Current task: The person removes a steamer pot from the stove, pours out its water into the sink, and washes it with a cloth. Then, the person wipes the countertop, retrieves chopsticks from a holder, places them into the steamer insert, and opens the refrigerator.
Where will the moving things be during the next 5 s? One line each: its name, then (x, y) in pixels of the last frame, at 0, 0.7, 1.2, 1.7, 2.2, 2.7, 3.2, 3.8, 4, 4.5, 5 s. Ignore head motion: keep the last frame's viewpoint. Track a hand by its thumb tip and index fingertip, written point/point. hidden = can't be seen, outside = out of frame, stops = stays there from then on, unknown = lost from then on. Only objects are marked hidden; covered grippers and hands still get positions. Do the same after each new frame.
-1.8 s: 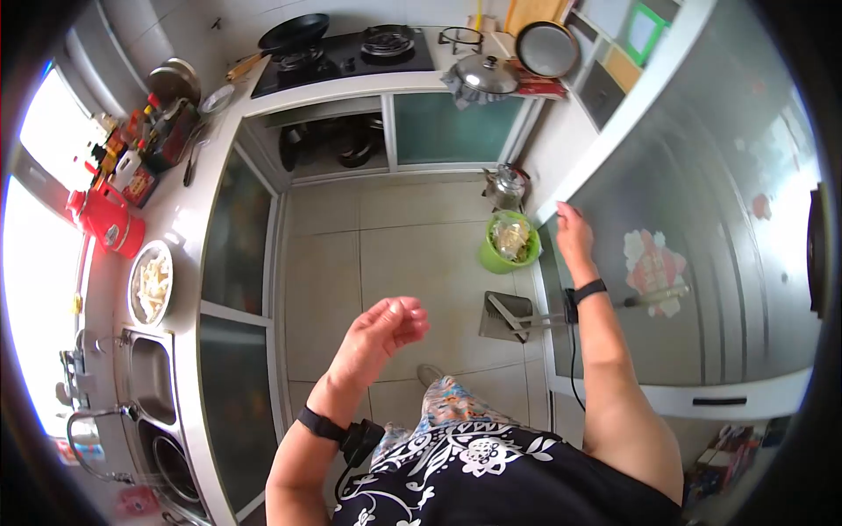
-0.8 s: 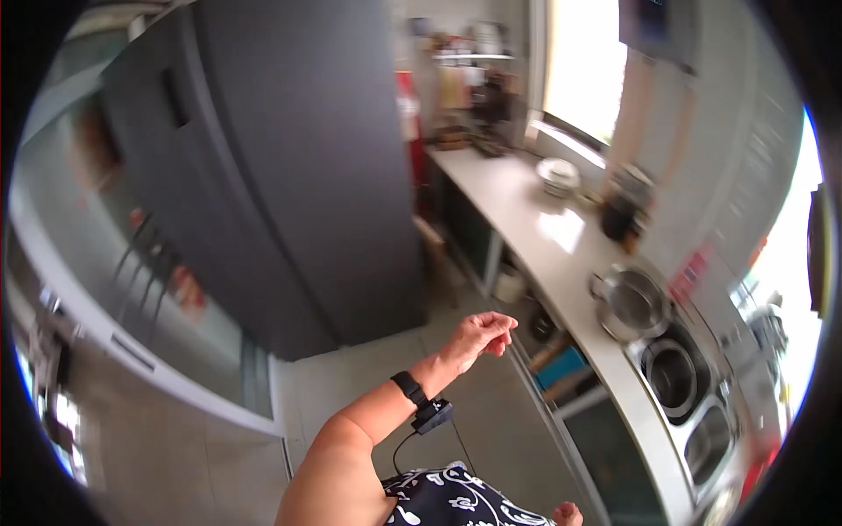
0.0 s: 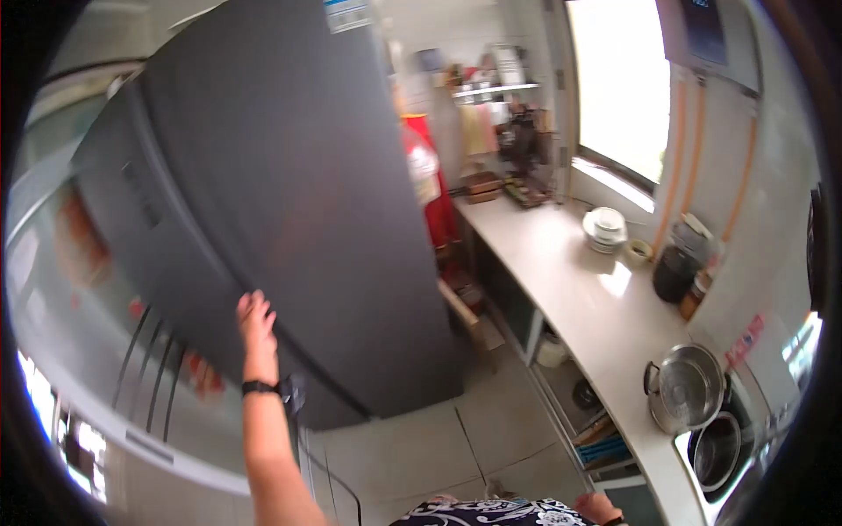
dark brown chopstick-like bamboo slat bundle: (524, 189) (524, 189) (524, 189) (524, 189) (503, 151) (511, 167) (629, 297) (682, 382) (695, 371) (688, 373) (682, 381)
left hand: (258, 292)/(249, 290) (484, 240)/(489, 240) (511, 179)/(512, 182) (509, 167)/(515, 175) (500, 134)/(501, 136) (506, 149)/(517, 148) (630, 257)/(642, 264) (685, 335)/(685, 334) (692, 326)/(691, 324) (695, 349)/(697, 343) (686, 358)/(700, 345)
right hand: (575, 504)/(578, 501) (556, 417)/(559, 410) (617, 365)/(618, 363) (598, 305)/(601, 310) (588, 292)/(591, 297) (581, 312)/(585, 316) (638, 287)/(634, 282) (707, 390)/(708, 397) (717, 382)/(719, 393) (712, 371)/(714, 372) (686, 386)/(686, 396)

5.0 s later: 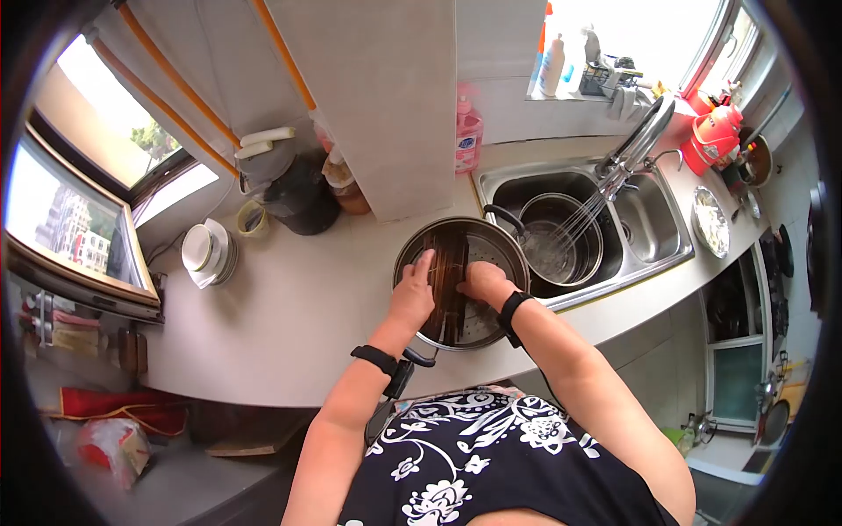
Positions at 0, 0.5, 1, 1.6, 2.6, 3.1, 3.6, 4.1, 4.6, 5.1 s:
dark brown chopstick-like bamboo slat bundle: (449, 284) (455, 288) (455, 286) (459, 287) (462, 279) (453, 287) (464, 294) stops
left hand: (425, 282)/(423, 251) (438, 305)/(437, 292) (442, 331)/(451, 307) (448, 324)/(462, 295) (447, 326)/(464, 292) (436, 328)/(445, 296) (280, 518)/(276, 516) unknown
right hand: (459, 281)/(473, 282) (482, 282)/(477, 277) (483, 306)/(468, 294) (493, 304)/(482, 291) (492, 319)/(490, 295) (510, 398)/(508, 377) (522, 446)/(510, 439) outside/(439, 522) outside outside

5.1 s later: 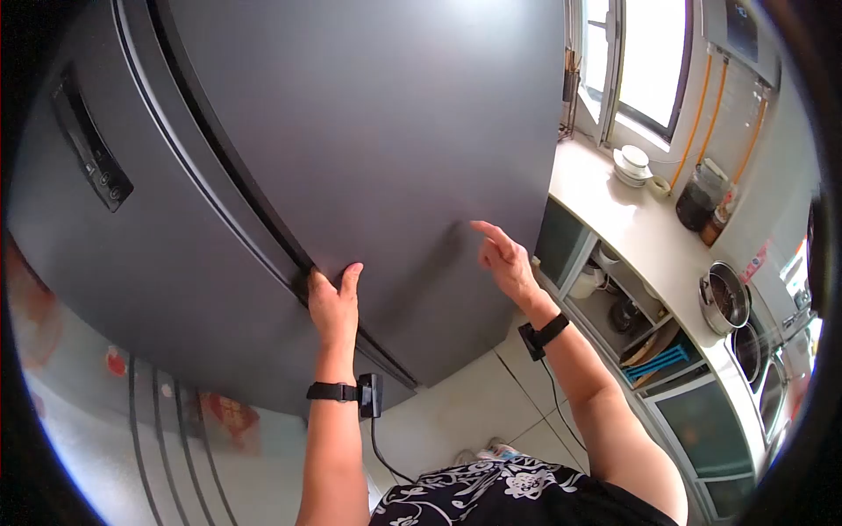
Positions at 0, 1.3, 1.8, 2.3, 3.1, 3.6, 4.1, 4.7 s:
plain gray refrigerator door: (382, 158) (382, 158) (382, 158) (382, 158) (415, 161) (431, 122) (621, 160) (637, 154)
left hand: (356, 262)/(330, 260) (354, 259)/(325, 259) (355, 259)/(327, 262) (356, 258)/(325, 264) (353, 261)/(325, 267) (413, 374)/(391, 362) (441, 395)/(442, 381) (488, 389)/(498, 368)
right hand: (488, 234)/(478, 234) (394, 279)/(415, 315) (387, 322)/(414, 347) (405, 343)/(426, 358) (535, 383)/(541, 385) (524, 378)/(530, 346) (668, 420)/(697, 347) (727, 305)/(738, 290)

